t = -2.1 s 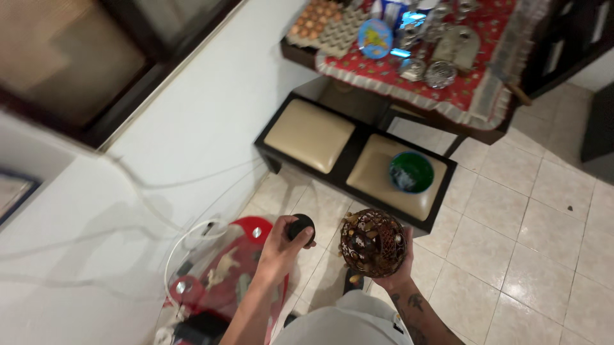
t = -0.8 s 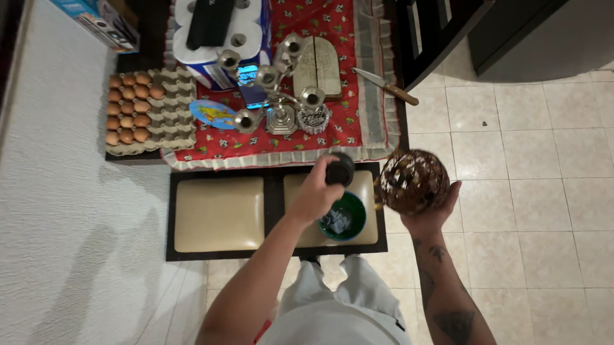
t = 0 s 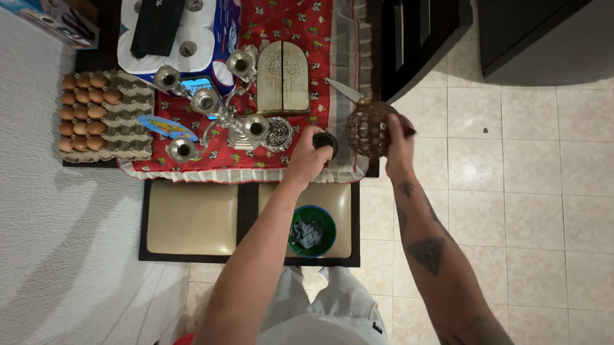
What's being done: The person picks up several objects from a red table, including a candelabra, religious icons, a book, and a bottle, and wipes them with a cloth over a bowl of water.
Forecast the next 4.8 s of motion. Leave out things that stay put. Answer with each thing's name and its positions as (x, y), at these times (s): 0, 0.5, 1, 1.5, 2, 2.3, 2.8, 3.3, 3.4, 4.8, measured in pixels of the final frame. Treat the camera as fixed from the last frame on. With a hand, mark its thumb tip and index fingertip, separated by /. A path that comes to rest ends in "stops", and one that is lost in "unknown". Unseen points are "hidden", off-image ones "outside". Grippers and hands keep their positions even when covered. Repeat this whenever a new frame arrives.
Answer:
black candlestick: (325, 145) (317, 146) (284, 240) stops
brown wicker basket: (374, 129) (344, 126) (328, 99) stops
left hand: (329, 151)/(324, 136) (325, 148)/(316, 130) (239, 312)/(227, 290) outside outside outside outside outside outside outside
right hand: (397, 117)/(391, 113) (335, 117)/(365, 104) (302, 193)/(311, 179) (239, 329)/(236, 310) outside outside outside outside outside outside

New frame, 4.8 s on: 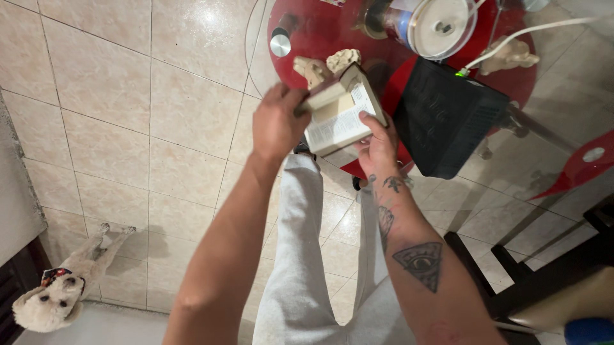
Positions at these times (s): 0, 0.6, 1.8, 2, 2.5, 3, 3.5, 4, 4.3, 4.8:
maroon hardcover book: (341, 113) (443, 245) outside outside outside outside outside outside outside hidden
left hand: (306, 113)/(306, 93) outside/(429, 340) outside outside outside outside outside outside outside outside
right hand: (362, 115)/(368, 103) (469, 309)/(454, 258) outside outside outside outside outside outside outside outside

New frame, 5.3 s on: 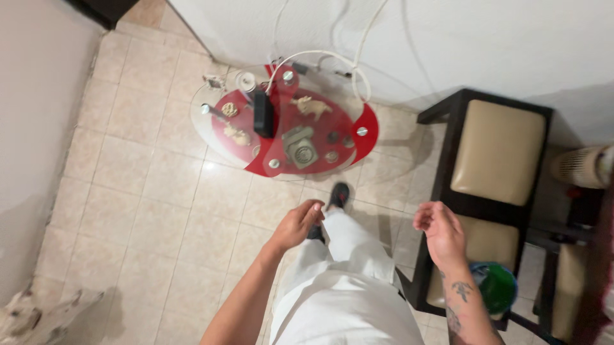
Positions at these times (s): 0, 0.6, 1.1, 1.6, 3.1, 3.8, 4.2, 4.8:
small round cream ornament: (229, 109) (229, 109) (229, 109) (229, 109) (229, 109) (229, 109) (259, 97) (257, 138)
left hand: (318, 206)/(323, 206) (220, 141)/(226, 145) (219, 116)/(221, 126) (212, 125)/(213, 127) (233, 115)/(232, 118) (236, 117)/(230, 102) (262, 120)/(265, 114) (254, 144)/(261, 135)
right hand: (440, 206)/(423, 208) (292, 126)/(288, 133) (291, 157)/(285, 160) (286, 177)/(283, 177) (321, 182)/(320, 181) (311, 191)/(313, 193) (274, 195)/(275, 197) (266, 155)/(264, 155)

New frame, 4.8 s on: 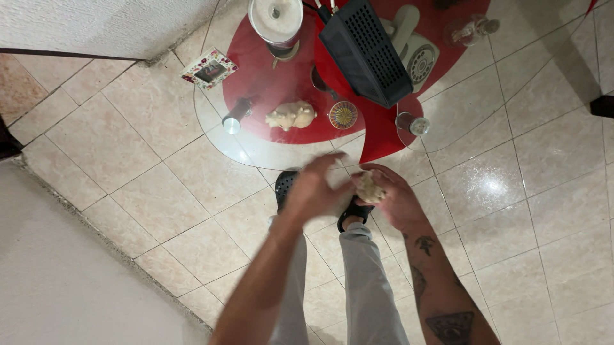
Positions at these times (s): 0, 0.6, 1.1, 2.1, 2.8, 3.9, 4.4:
small round cream ornament: (369, 188) (393, 199) (442, 223) outside outside hidden hidden
small floral photo frame: (209, 70) (217, 53) (310, 157) outside hidden hidden hidden
left hand: (351, 185)/(342, 154) (212, 56)/(208, 50) (301, 176)/(307, 160) unknown
right hand: (381, 173)/(364, 168) (405, 185)/(395, 182) (478, 220)/(461, 212) unknown

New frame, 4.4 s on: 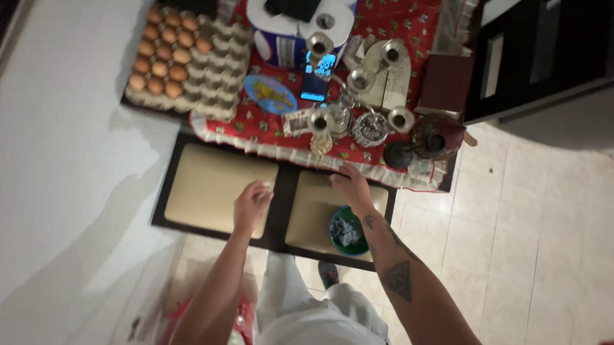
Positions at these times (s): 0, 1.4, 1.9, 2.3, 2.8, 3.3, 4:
left hand: (271, 195)/(262, 184) outside outside outside outside outside outside
right hand: (335, 177)/(341, 164) outside outside outside outside outside outside

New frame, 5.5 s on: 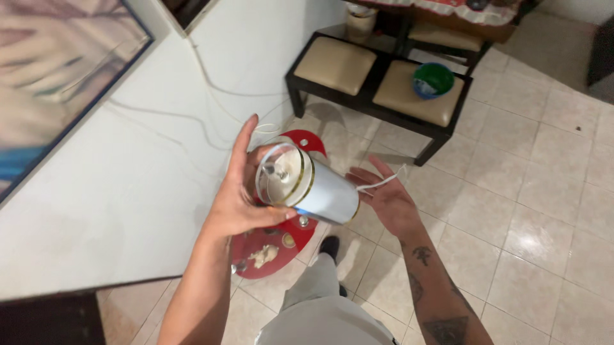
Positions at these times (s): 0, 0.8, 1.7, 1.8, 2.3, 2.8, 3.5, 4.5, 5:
white electric candle with cord: (307, 185) (419, 13) outside outside outside outside hidden hidden hidden
left hand: (295, 218)/(261, 122) (424, 40)/(405, 18) outside outside outside (375, 15)/outside (333, 151)/(315, 144) (280, 250)/(262, 251) (264, 230)/(249, 232)
right hand: (384, 194)/(370, 158) (478, 67)/(472, 58) (594, 17)/(581, 15) (582, 8)/(561, 14) (548, 24)/(538, 27) (494, 42)/(484, 45) (457, 91)/(451, 96) (350, 168)/(350, 170) (315, 176)/(317, 181)

